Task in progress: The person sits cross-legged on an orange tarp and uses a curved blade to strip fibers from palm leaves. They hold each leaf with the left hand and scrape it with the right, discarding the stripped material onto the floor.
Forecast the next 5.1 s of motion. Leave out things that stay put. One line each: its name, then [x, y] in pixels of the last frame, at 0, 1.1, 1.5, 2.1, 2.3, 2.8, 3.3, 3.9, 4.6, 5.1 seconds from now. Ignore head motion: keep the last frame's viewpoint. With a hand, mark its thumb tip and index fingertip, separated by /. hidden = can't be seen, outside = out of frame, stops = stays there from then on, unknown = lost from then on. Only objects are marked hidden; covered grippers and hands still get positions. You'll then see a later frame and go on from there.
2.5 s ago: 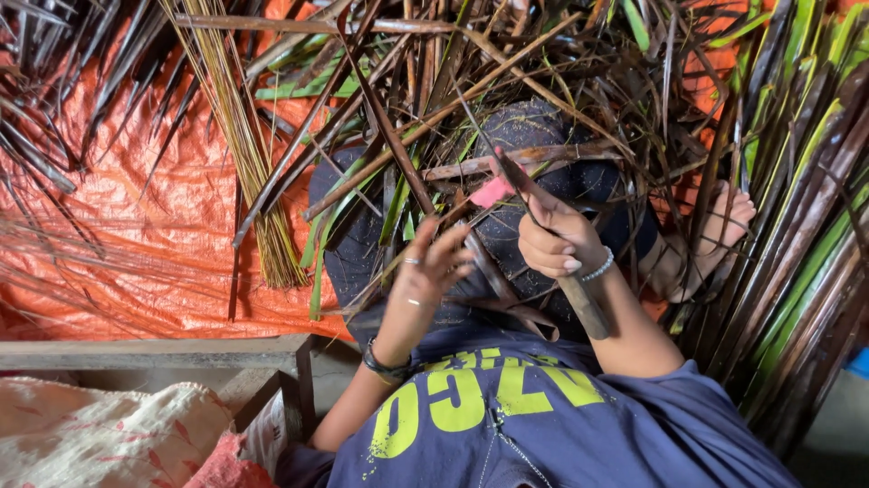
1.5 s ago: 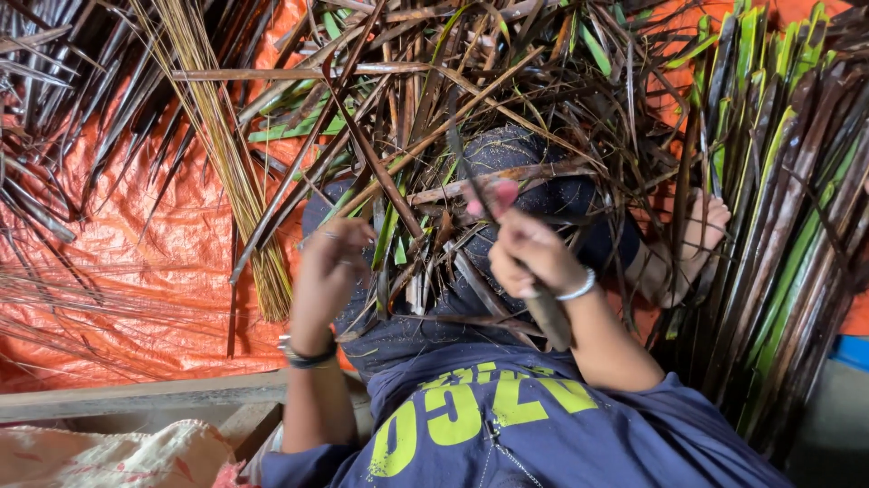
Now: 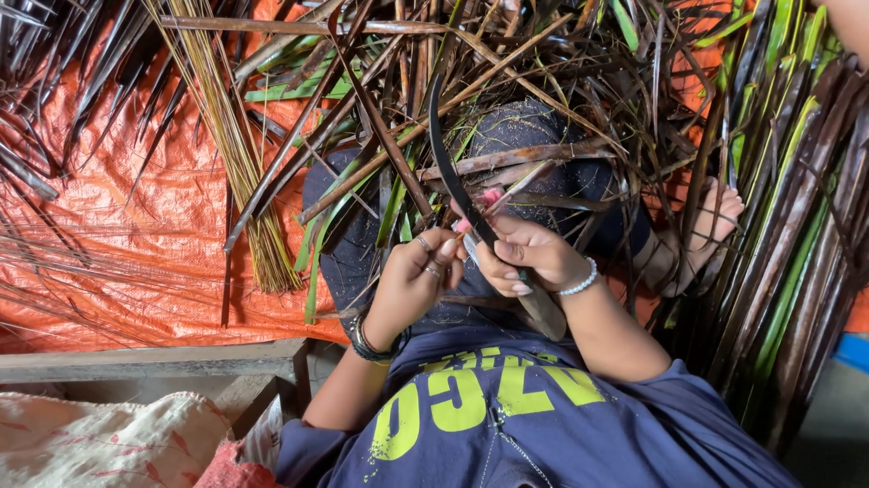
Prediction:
curved knife with wooden handle: [478, 224] [496, 212] [462, 235] [492, 196] [452, 242] [533, 154] [457, 250] [460, 269] [492, 233] [469, 265]
thin palm leaf rib: [496, 203] [450, 207] [451, 239] [460, 237] [457, 205] [456, 229] [455, 212] [445, 246] [443, 240] [454, 230]
left hand: [454, 241]/[471, 254] [424, 253]/[439, 263] [437, 271]/[439, 277] [436, 270]/[446, 285] [430, 263]/[442, 281] [430, 280]/[437, 291] [436, 265]/[449, 263] [428, 263]/[441, 281] stops
right hand: [494, 242]/[460, 210] [513, 212]/[480, 168] [484, 238]/[463, 238] [497, 203]/[487, 212] [469, 238]/[456, 249] [521, 171]/[534, 181] [473, 250]/[442, 244] [469, 263]/[450, 265] [490, 228]/[465, 222] [482, 259]/[453, 240]

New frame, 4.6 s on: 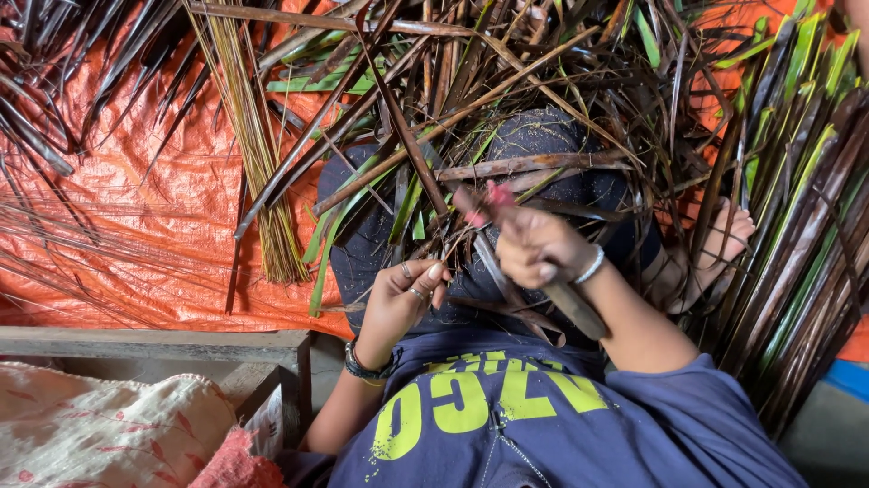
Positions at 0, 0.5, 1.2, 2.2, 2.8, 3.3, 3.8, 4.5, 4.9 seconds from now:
curved knife with wooden handle: [505, 237] [479, 268] [486, 236] [499, 248] [470, 255] [522, 220] [673, 152] [667, 172] [775, 193]
thin palm leaf rib: [455, 241] [466, 232] [478, 210] [434, 214] [572, 132] [465, 231] [197, 178] [220, 125] hidden
bundle of yellow palm ribs: [253, 142] [253, 142] [253, 142] [253, 142] [253, 142] [253, 142] [253, 142] [253, 135] [254, 123]
left hand: [443, 269]/[455, 274] [440, 266]/[451, 276] [452, 259]/[462, 257] [366, 210]/[386, 193] [447, 254]/[459, 246] [428, 270]/[437, 260] [239, 229]/[235, 200] [251, 182]/[244, 170] [246, 175]/[211, 156]
right hand: [503, 232]/[479, 225] [492, 263]/[465, 242] [501, 246]/[476, 211] [515, 270]/[477, 215] [476, 253]/[458, 260] [521, 204]/[518, 211] [687, 145]/[696, 156] [681, 166]/[677, 168] [725, 206]/[767, 196]

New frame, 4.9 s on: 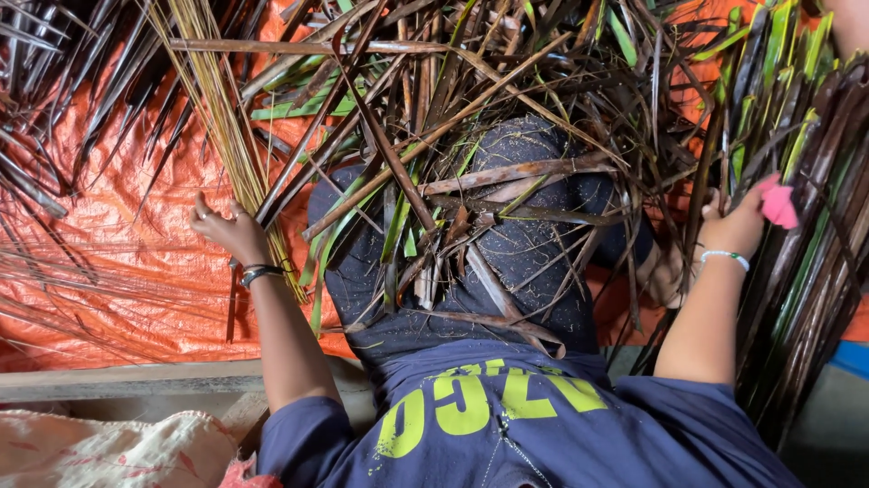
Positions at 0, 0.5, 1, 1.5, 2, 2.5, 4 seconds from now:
curved knife with wooden handle: [763, 183] [792, 186] [721, 205] [674, 174] [624, 170] [533, 200] [443, 230]
bundle of yellow palm ribs: [238, 156] [228, 155] [208, 135] [214, 179] stops
long brown-green palm leaf: hidden [703, 142] [702, 136] [612, 87] [504, 206] [402, 111] [599, 80]
left hand: [235, 206]/[198, 191] [228, 202]/[191, 182] [242, 207]/[223, 188] [349, 180]/[293, 172] [398, 263]/[389, 232] [400, 223]/[417, 216] [412, 221]/[414, 198]
right hand: [715, 199]/[756, 186] [757, 198]/[796, 187] [667, 210]/[709, 180] [662, 181]/[671, 173] [620, 176]/[616, 158] [545, 237]/[520, 209] [441, 218]/[425, 232]

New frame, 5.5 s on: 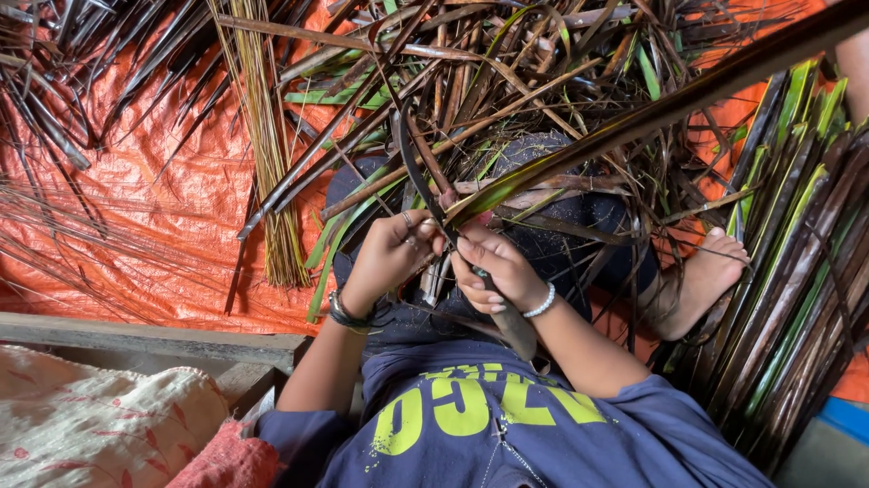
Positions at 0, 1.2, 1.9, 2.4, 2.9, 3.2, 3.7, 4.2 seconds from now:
curved knife with wooden handle: [452, 237] [440, 243] [541, 173] [479, 247] [715, 201] [724, 190] [525, 193] [650, 166]
long brown-green palm leaf: [631, 122] [563, 106] [527, 173] [500, 204] [540, 217] [473, 214] [478, 224] [509, 224]
left hand: [435, 223]/[444, 230] [410, 258]/[416, 236] [356, 318]/[351, 274] [470, 275]/[458, 255] [401, 289]/[415, 290] [417, 261]/[424, 246] [464, 273]/[454, 223] [395, 268]/[396, 255]
right hand: [463, 239]/[449, 250] [455, 245]/[446, 261] [551, 188]/[537, 196] [493, 256]/[491, 275] [734, 168]/[738, 134] [732, 178]/[793, 156] [503, 216]/[541, 157] [622, 158]/[642, 136]

